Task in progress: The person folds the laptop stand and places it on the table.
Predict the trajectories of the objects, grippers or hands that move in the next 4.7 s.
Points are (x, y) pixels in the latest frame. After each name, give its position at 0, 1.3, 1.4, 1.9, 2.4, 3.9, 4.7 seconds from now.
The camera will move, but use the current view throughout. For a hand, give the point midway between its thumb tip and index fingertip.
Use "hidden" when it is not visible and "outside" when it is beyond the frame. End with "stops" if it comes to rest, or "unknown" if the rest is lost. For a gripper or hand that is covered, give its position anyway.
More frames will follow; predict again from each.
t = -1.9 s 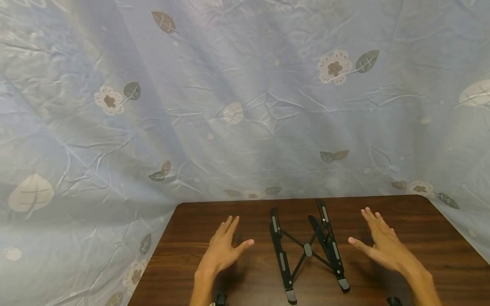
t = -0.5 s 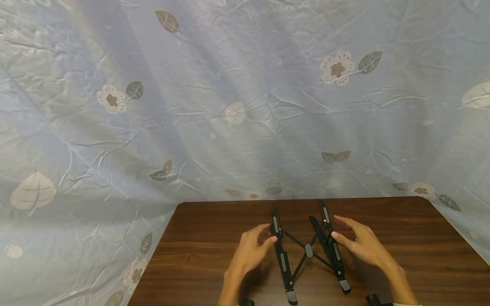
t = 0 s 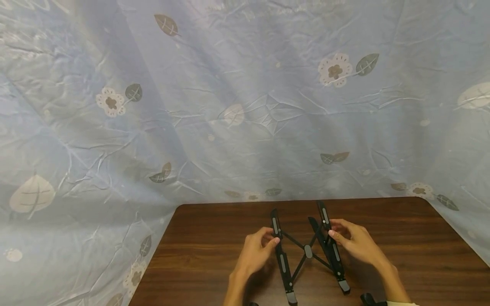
left hand: (268, 231) (271, 237) (271, 237) (271, 238) (272, 237) (279, 237) (281, 237)
right hand: (318, 223) (317, 228) (318, 228) (317, 229) (316, 229) (311, 232) (307, 233)

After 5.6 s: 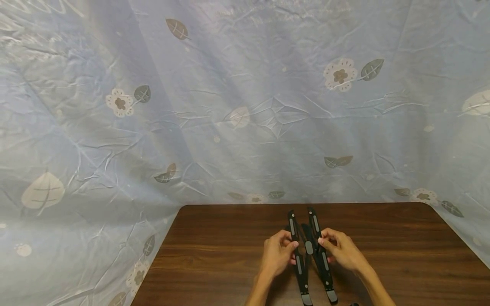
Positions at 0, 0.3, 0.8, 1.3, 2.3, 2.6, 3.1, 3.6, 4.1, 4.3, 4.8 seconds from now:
left hand: (287, 239) (288, 239) (290, 239) (292, 239) (294, 239) (295, 238) (295, 237) (293, 234) (287, 220) (287, 215) (289, 207)
right hand: (309, 237) (307, 237) (304, 238) (303, 238) (300, 238) (300, 238) (301, 238) (302, 240) (306, 247) (309, 251) (306, 266)

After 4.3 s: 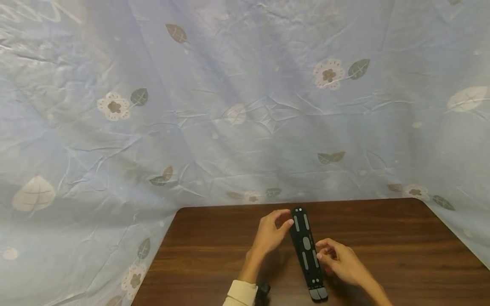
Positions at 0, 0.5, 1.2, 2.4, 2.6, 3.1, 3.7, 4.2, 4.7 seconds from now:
left hand: (282, 213) (285, 205) (293, 205) (288, 205) (285, 205) (282, 206) (277, 208) (276, 208) (274, 210)
right hand: (305, 248) (302, 263) (296, 277) (293, 280) (295, 279) (301, 275) (308, 267) (314, 259) (317, 251)

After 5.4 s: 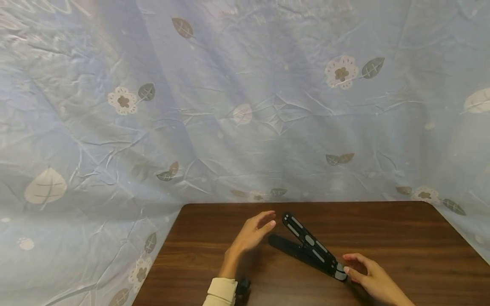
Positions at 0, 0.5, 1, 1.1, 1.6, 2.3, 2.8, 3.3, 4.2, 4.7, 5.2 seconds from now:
left hand: (267, 214) (269, 226) (273, 228) (273, 228) (271, 226) (271, 231) (269, 238) (268, 246) (274, 264) (278, 271) (281, 277)
right hand: (331, 257) (332, 267) (331, 267) (332, 267) (333, 268) (335, 259) (333, 248) (329, 242) (323, 234) (321, 231) (315, 228)

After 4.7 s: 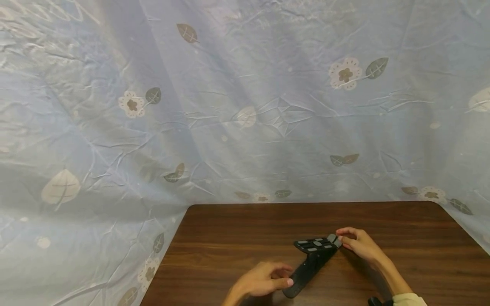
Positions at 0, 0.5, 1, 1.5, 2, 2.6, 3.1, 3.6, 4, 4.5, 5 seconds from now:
left hand: (283, 271) (286, 278) (290, 283) (288, 280) (287, 281) (289, 282) (293, 282) (298, 286) (302, 286) (304, 287) (302, 280)
right hand: (326, 232) (321, 229) (317, 228) (321, 231) (322, 236) (317, 234) (314, 231) (311, 229) (311, 229) (310, 229) (314, 234)

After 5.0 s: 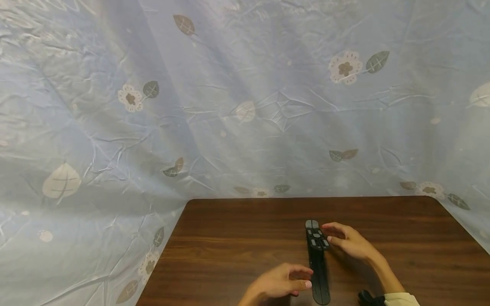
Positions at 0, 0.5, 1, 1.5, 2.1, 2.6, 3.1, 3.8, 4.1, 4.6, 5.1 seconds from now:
left hand: (301, 273) (295, 243) (301, 234) (303, 234) (304, 232) (304, 231) (304, 230) (305, 225) (304, 225) (304, 225) (303, 230)

